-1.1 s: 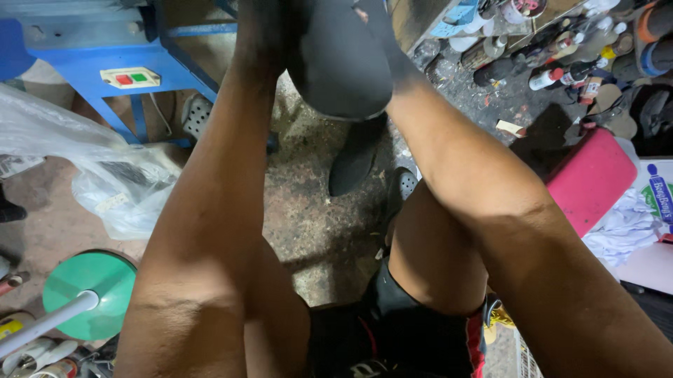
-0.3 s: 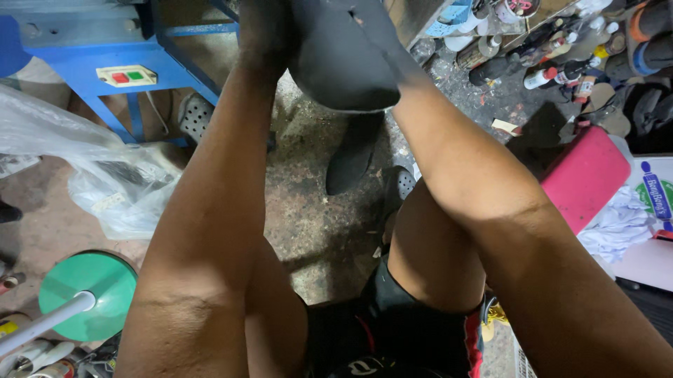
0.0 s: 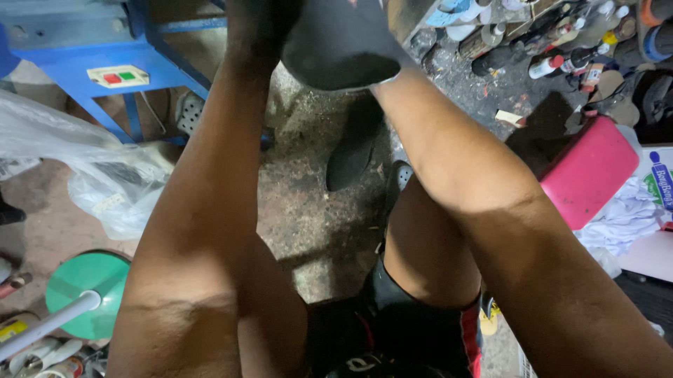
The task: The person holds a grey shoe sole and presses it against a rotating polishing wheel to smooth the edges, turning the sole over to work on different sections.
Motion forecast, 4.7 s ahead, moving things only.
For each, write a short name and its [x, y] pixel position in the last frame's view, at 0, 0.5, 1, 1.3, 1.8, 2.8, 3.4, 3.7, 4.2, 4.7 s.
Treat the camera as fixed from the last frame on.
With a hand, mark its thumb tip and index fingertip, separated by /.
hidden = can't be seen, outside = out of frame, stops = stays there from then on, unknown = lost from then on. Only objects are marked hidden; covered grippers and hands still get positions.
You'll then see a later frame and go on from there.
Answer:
grey shoe sole: [331, 35] [331, 44] [306, 62] [311, 57] [325, 31] [325, 32] [326, 41] [317, 46] [341, 115] [358, 155]
left hand: outside/[284, 0] [287, 7]/[288, 13] [271, 9]/[278, 5] [278, 3]/outside outside outside [285, 15]/[293, 15] [290, 12]/[301, 4] [325, 76]/[321, 77] [358, 126]/[339, 116]
right hand: [310, 6]/[307, 26] [311, 3]/[310, 24] [326, 1]/[330, 21] [318, 11]/[315, 0] [307, 6]/outside outside outside/[299, 2] outside [362, 59]/[363, 70] [390, 110]/[391, 118]

